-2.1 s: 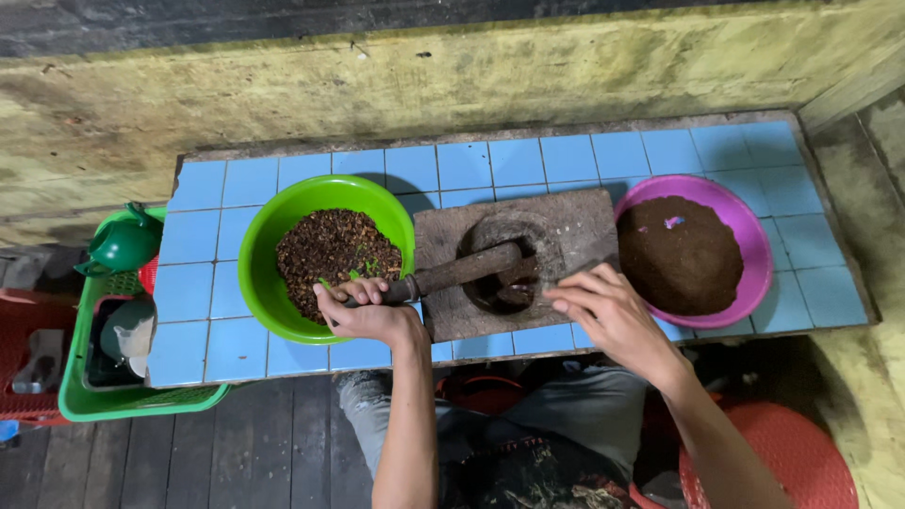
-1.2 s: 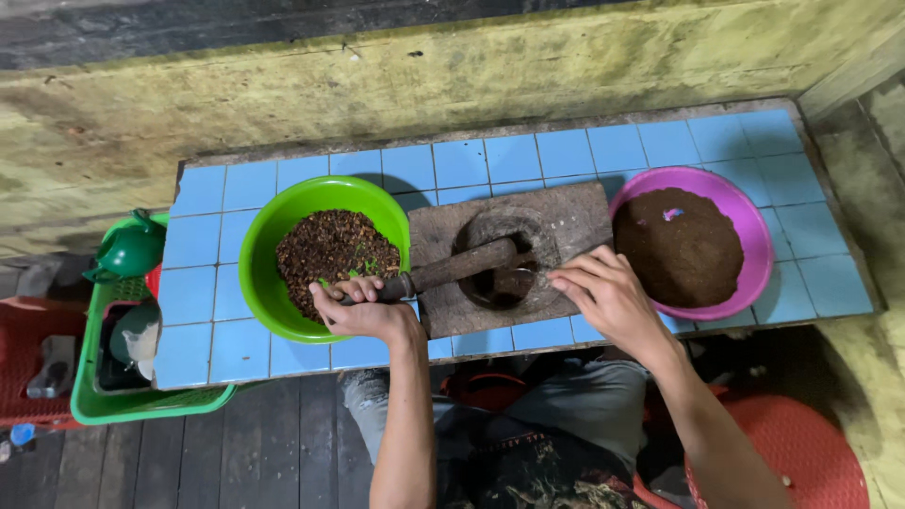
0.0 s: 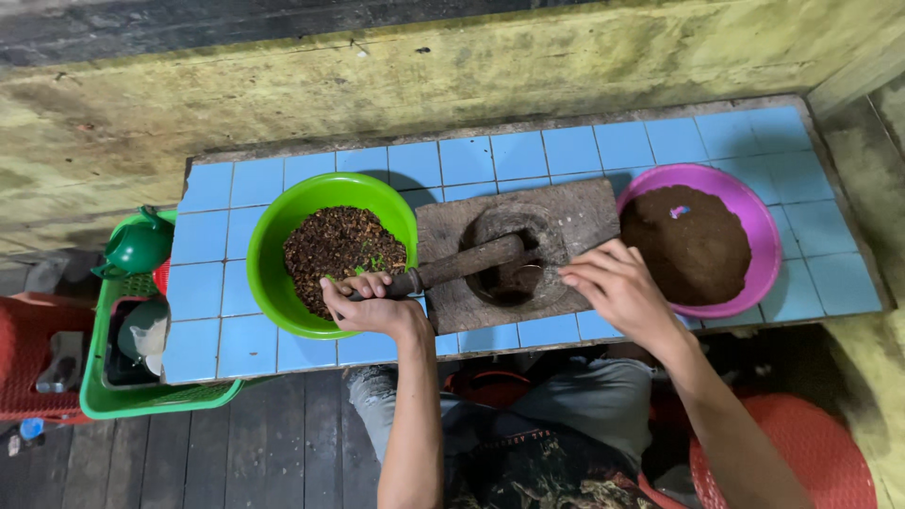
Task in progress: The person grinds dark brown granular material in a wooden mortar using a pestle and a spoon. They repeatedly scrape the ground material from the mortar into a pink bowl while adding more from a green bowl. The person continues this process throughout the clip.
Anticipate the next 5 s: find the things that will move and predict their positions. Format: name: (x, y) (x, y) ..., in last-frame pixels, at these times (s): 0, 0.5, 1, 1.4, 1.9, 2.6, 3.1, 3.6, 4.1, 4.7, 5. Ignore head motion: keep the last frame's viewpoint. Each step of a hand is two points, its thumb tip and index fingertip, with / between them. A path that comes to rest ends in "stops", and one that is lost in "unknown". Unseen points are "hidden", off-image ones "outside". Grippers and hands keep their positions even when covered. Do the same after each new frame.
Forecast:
dark wooden pestle: (434, 271) (451, 256) (489, 247) (495, 241) (491, 243) (478, 247) (473, 244) (481, 247) (489, 257) stops
metal spoon: (552, 267) (619, 224) (598, 216) (598, 201) (594, 205) (595, 206) (595, 204) (594, 205) (594, 208) (590, 219) (589, 219)
left hand: (325, 280)/(350, 295) (390, 218)/(405, 254) (472, 205)/(481, 238) (487, 199)/(496, 234) (479, 205)/(489, 239) (478, 210)/(484, 241) (466, 204)/(472, 240) (481, 212)/(486, 246) (495, 226)/(494, 259) (486, 220)/(488, 259) (505, 225)/(503, 261)
right hand: (569, 281)/(563, 274) (678, 237)/(644, 231) (652, 229)/(617, 224) (654, 218)/(621, 211) (651, 221)/(616, 215) (651, 218)/(618, 214) (656, 211)/(617, 208) (654, 213)/(614, 210) (654, 215)/(618, 215) (655, 218)/(613, 222) (652, 217)/(610, 222)

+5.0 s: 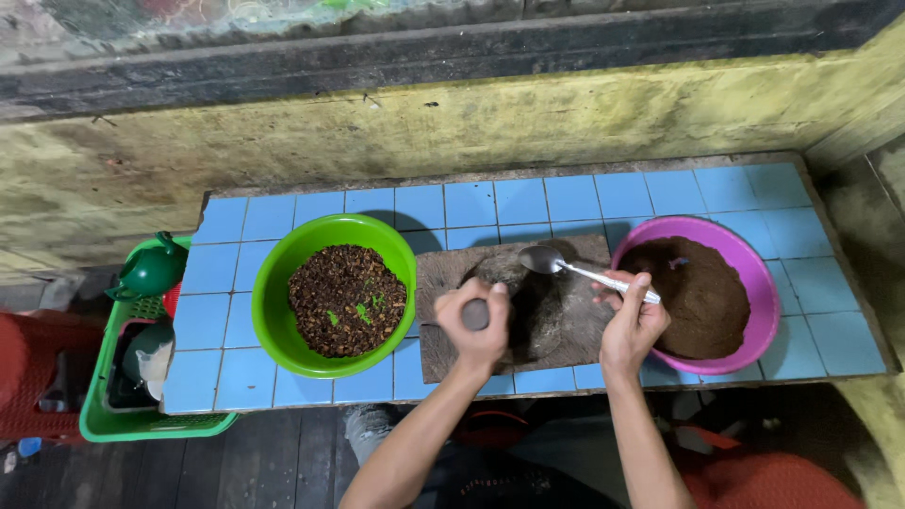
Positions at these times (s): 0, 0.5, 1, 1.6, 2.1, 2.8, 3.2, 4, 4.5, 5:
dark wooden pestle: (485, 314) (485, 302) (489, 305) (494, 305) (497, 299) (494, 302) (490, 303) (486, 303) (487, 306) (431, 319)
metal spoon: (585, 273) (585, 274) (587, 274) (586, 276) (584, 276) (583, 275) (581, 276) (582, 277) (589, 275) (550, 336)
left hand: (501, 282)/(497, 316) (488, 267)/(491, 305) (494, 269)/(499, 307) (500, 273)/(495, 307) (499, 278)/(498, 311) (499, 274)/(494, 310) (498, 277)/(492, 309) (492, 274)/(489, 308) (495, 273)/(494, 302) (357, 296)/(368, 329)
right hand: (646, 275)/(606, 277) (645, 276)/(604, 276) (645, 277)/(604, 277) (643, 279)/(604, 280) (644, 279)/(604, 280) (643, 279)/(603, 281) (642, 278)/(600, 280) (640, 278)/(600, 280) (648, 278)/(607, 278) (575, 331)/(559, 340)

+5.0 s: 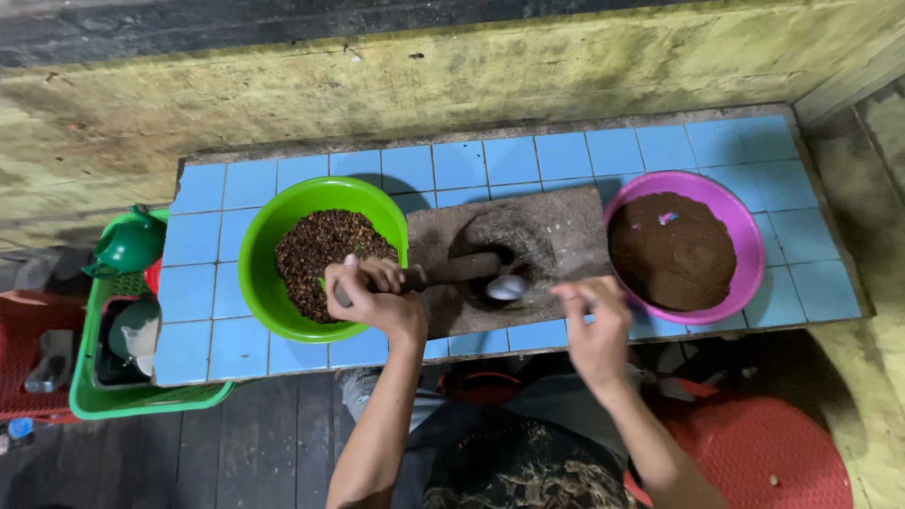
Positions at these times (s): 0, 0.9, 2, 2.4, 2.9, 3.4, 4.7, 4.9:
metal spoon: (544, 290) (563, 265) (540, 251) (537, 253) (534, 262) (551, 254) (525, 264) (546, 254)
left hand: (348, 254)/(361, 288) (304, 286)/(336, 299) (300, 288)/(339, 297) (298, 285)/(337, 293) (299, 283)/(332, 290) (299, 282)/(336, 292) (307, 276)/(340, 296) (306, 275)/(339, 295)
right hand: (569, 284)/(553, 294) (581, 258)/(571, 275) (557, 245)/(544, 270) (550, 247)/(542, 270) (542, 254)/(539, 273) (571, 242)/(561, 269) (523, 251)/(530, 279) (559, 244)/(556, 270)

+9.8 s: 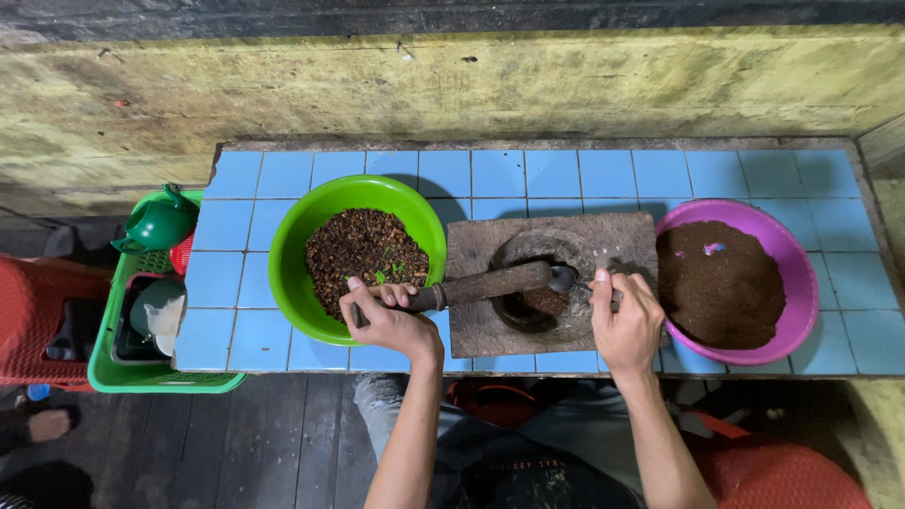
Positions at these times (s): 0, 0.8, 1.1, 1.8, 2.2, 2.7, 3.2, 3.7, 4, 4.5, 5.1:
dark wooden pestle: (461, 290) (463, 290) (460, 290) (512, 277) (546, 270) (534, 264) (547, 258) (546, 264) (542, 235) (525, 202) (519, 239)
metal spoon: (588, 287) (590, 288) (588, 288) (622, 280) (623, 275) (615, 283) (622, 275) (628, 274) (622, 277) (613, 274) (612, 275)
left hand: (349, 279)/(377, 300) (350, 278)/(377, 300) (348, 277)/(376, 300) (471, 240)/(474, 281) (529, 231)/(524, 275) (534, 233)/(535, 266) (539, 224)/(535, 262) (529, 239)/(531, 268) (523, 216)/(503, 248) (510, 193)/(492, 225) (522, 231)/(507, 260)
right hand: (600, 273)/(591, 292) (602, 271)/(589, 290) (603, 274)/(592, 293) (640, 280)/(618, 283) (648, 284)/(623, 285) (643, 284)/(619, 289) (655, 286)/(628, 290) (655, 283)/(628, 288) (654, 285)/(627, 297) (650, 279)/(624, 295) (653, 285)/(629, 298)

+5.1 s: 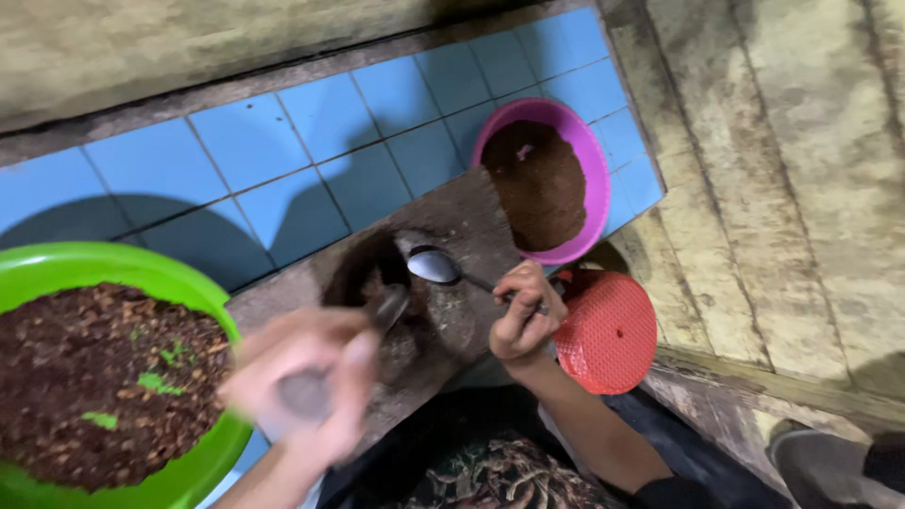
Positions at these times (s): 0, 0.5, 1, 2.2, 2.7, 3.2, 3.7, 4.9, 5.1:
dark wooden pestle: (361, 339) (362, 318) (307, 313) (331, 314) (343, 307) (335, 313) (324, 326) (327, 346) (323, 359)
metal spoon: (475, 281) (473, 277) (478, 280) (477, 281) (480, 278) (480, 285) (473, 287) (448, 270) (425, 278)
left hand: (361, 329)/(358, 380) (346, 291)/(336, 350) (212, 313)/(217, 335) (287, 292)/(283, 340) (313, 284)/(311, 333) (305, 284)/(298, 336) (311, 305)/(290, 365) (308, 349)/(313, 398) (321, 369)/(301, 427)
right hand: (532, 292)/(498, 295) (536, 296)/(505, 297) (537, 298)/(506, 301) (540, 301)/(506, 301) (541, 299)/(507, 302) (543, 301)/(509, 300) (541, 304)/(508, 303) (467, 296)/(454, 269) (445, 298)/(431, 277)

